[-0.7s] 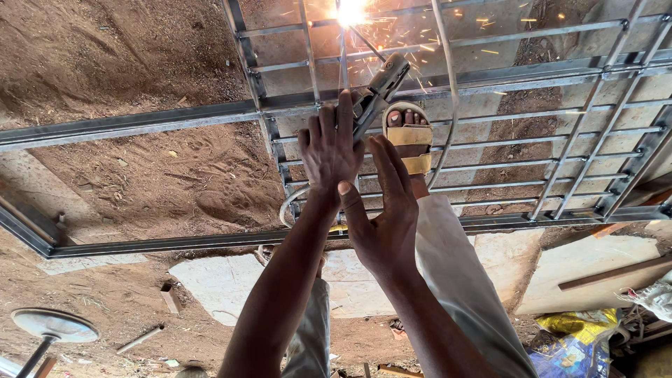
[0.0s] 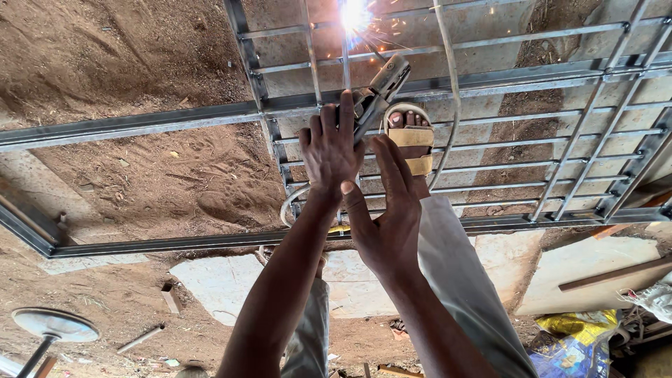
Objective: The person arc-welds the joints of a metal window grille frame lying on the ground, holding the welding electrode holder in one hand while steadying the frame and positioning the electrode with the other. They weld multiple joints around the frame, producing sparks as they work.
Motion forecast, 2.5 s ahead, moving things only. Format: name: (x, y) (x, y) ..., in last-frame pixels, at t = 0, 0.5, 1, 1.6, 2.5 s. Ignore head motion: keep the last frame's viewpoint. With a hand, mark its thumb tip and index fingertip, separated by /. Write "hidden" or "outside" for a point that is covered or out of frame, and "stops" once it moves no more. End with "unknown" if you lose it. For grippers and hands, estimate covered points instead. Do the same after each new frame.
welding electrode holder with rod: (378, 93) (378, 90) (377, 92) (378, 91) (297, 186)
left hand: (361, 138)/(342, 90) (368, 137)/(343, 89) (356, 137)/(340, 90) (355, 137)/(341, 88) (326, 209)/(275, 195)
right hand: (344, 183)/(377, 142) (347, 182)/(380, 140) (348, 182)/(379, 140) (350, 183)/(382, 140) (325, 206)/(351, 165)

